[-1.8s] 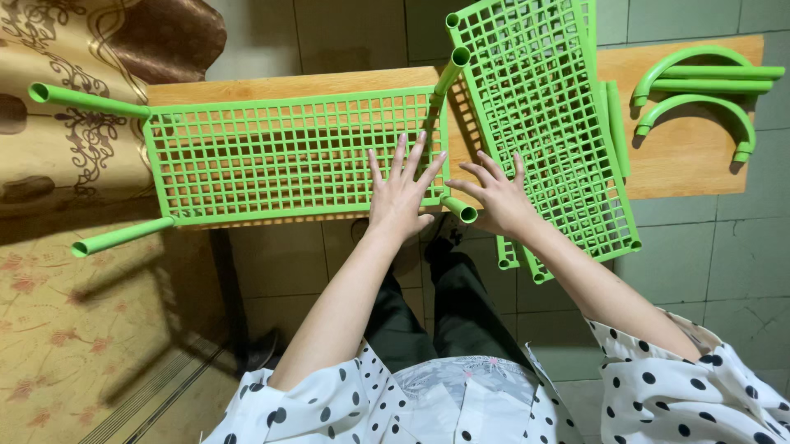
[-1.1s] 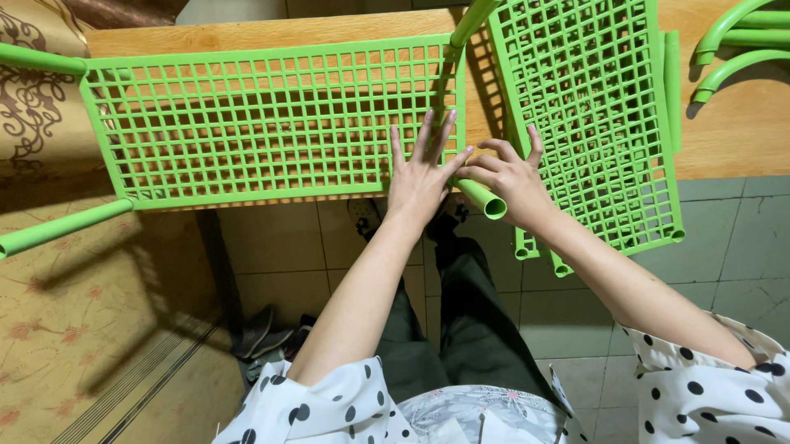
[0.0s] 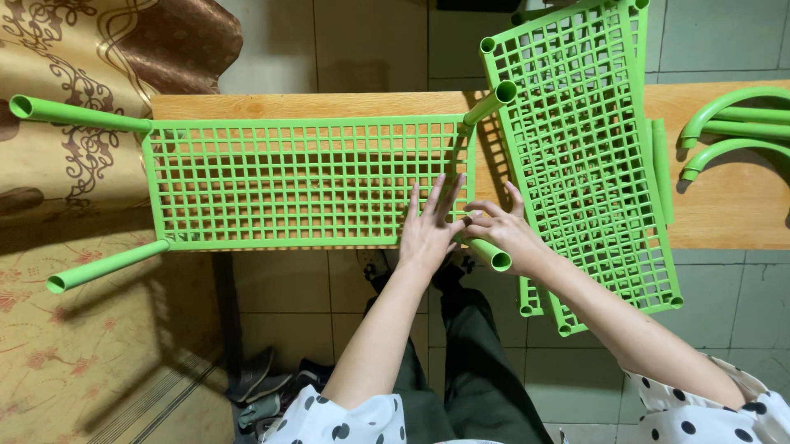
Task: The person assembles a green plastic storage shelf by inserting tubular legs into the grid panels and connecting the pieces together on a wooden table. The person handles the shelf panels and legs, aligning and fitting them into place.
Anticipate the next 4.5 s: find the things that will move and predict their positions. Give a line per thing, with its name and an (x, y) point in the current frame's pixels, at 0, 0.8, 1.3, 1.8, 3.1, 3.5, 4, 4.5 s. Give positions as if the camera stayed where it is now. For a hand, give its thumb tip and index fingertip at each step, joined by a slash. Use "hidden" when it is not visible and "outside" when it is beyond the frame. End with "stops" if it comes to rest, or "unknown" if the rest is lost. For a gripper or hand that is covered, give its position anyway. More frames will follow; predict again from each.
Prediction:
left hand: (450, 246)/(474, 215) (449, 245)/(474, 214) (456, 248)/(479, 210) (455, 251)/(478, 211) (455, 251)/(477, 210) (456, 251)/(479, 211) (474, 273)/(484, 236) (484, 264)/(481, 253)
right hand: (474, 254)/(469, 237) (462, 254)/(459, 232) (454, 255)/(465, 228) (470, 269)/(483, 252) (476, 271)/(489, 245) (472, 260)/(479, 255) (474, 281)/(487, 239) (488, 279)/(489, 239)

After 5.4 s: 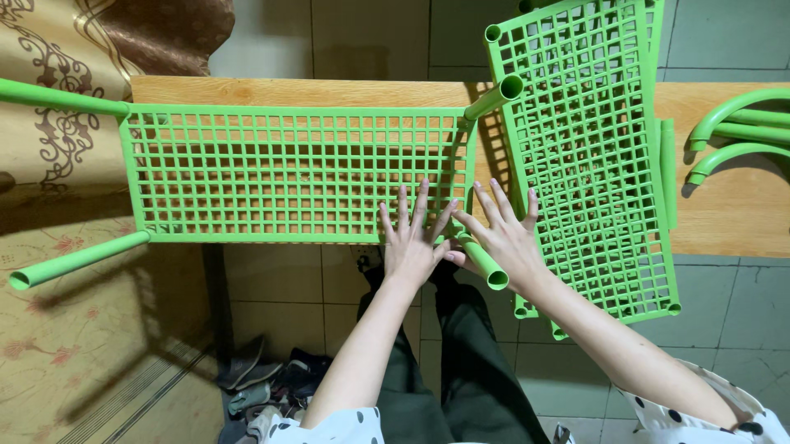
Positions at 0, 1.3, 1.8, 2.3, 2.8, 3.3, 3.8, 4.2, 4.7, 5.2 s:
green plastic tube leg: (480, 259) (474, 253) (471, 252) (476, 255) (475, 247) (474, 240) (478, 253) (484, 249) (463, 236) (481, 243)
left hand: (456, 243)/(457, 197) (457, 245)/(457, 202) (457, 242)/(456, 200) (456, 241)/(456, 197) (455, 241)/(457, 199) (459, 241)/(460, 197) (463, 239)/(463, 197) (464, 239)/(464, 194) (471, 245)/(462, 237) (462, 249)/(472, 224)
right hand: (448, 255)/(457, 210) (476, 284)/(477, 244) (463, 252)/(479, 223) (486, 269)/(482, 232) (459, 269)/(450, 237) (499, 227)/(485, 187) (474, 283)/(493, 247) (499, 278)/(511, 272) (466, 281)/(498, 250) (499, 274)/(502, 256)

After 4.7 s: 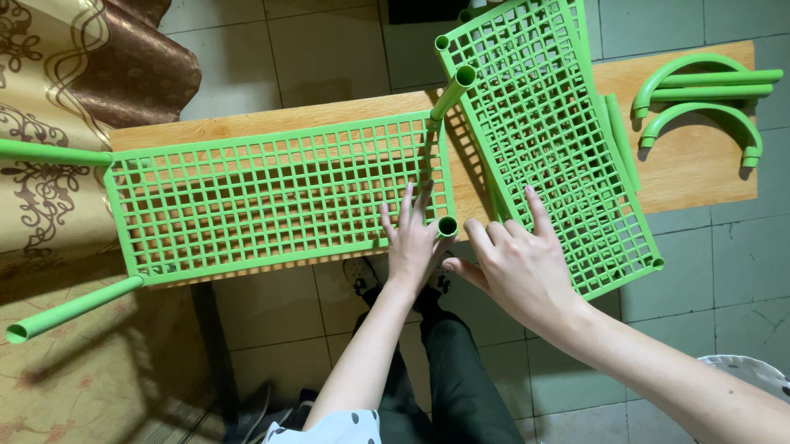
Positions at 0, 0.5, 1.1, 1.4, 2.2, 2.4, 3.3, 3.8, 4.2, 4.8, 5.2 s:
green plastic tube leg: (444, 231) (461, 233) (471, 237) (474, 237) (546, 242) (569, 237) (624, 146) (598, 131) (597, 132) (603, 126) (630, 123)
left hand: (453, 238)/(443, 232) (445, 243)/(450, 216) (456, 245)/(461, 227) (455, 245)/(462, 224) (504, 220)/(515, 205) (544, 214)/(557, 201) (608, 170)/(653, 126) (605, 170)/(631, 126) (601, 170)/(628, 126) (602, 172)/(627, 124) (609, 170)/(637, 113)
right hand: (449, 262)/(474, 227) (478, 248)/(478, 230) (487, 249)/(489, 229) (493, 249)/(495, 233) (597, 273)/(603, 250) (617, 267)/(623, 245) (656, 162)/(667, 151) (623, 140)/(635, 131) (619, 141)/(631, 134) (625, 138)/(636, 128) (644, 135)/(658, 116)

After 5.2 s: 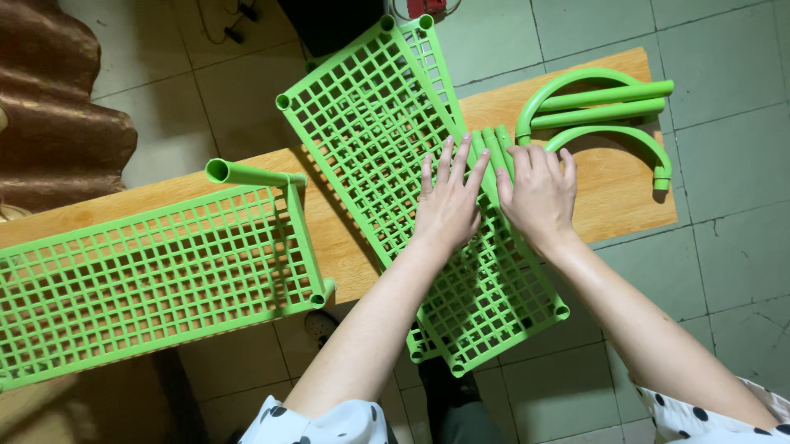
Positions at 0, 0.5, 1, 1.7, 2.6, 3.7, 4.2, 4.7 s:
green plastic tube leg: (507, 150) (489, 171) (470, 193) stops
green plastic tube leg: (249, 175) (249, 175) (249, 175) (249, 175) (227, 204) (228, 201) (228, 188) (238, 191)
left hand: (474, 209)/(486, 149) (422, 223)/(423, 156) (337, 262)/(325, 211) (315, 247)/(276, 184) (328, 241)/(287, 179) stops
right hand: (501, 171)/(512, 149) (428, 205)/(437, 153) (328, 252)/(306, 200) (284, 229)/(260, 160) (227, 204)/(220, 181) (232, 207)/(221, 184) (224, 181)/(214, 154) (241, 188)/(237, 162)

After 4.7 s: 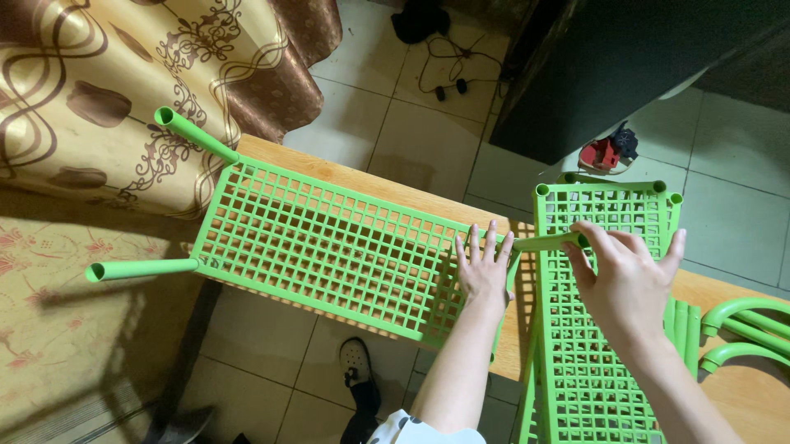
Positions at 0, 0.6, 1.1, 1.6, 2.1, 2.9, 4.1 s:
green plastic tube leg: (548, 243) (538, 254) (549, 237) (524, 247) (544, 247) (542, 248) (553, 251)
right hand: (566, 245)/(578, 226) (550, 265)/(557, 248) (570, 233)/(573, 218) (529, 249)/(531, 230) (572, 256)/(574, 236) (575, 265)/(564, 243) (616, 269)/(600, 246)

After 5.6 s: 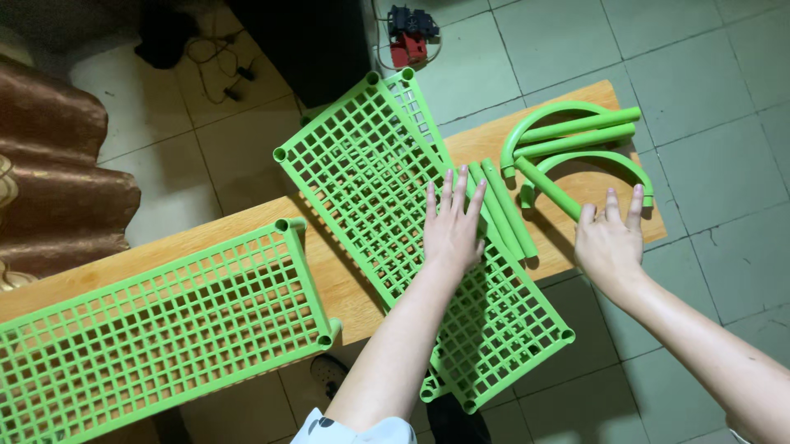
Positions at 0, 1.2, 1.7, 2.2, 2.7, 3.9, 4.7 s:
green plastic tube leg: (549, 189) (580, 174) (576, 177) (577, 188) (573, 197) (588, 192) (588, 192)
left hand: (480, 246)/(481, 180) (528, 242)/(533, 182) (527, 238)/(528, 182) (524, 238)/(524, 181) (525, 239)/(524, 182) (475, 234)/(466, 172) (222, 318)/(152, 280)
right hand: (581, 222)/(598, 215) (633, 174)/(628, 153) (632, 171)/(621, 141) (630, 194)/(629, 178) (611, 210)/(617, 195) (494, 216)/(498, 170) (213, 311)/(172, 269)

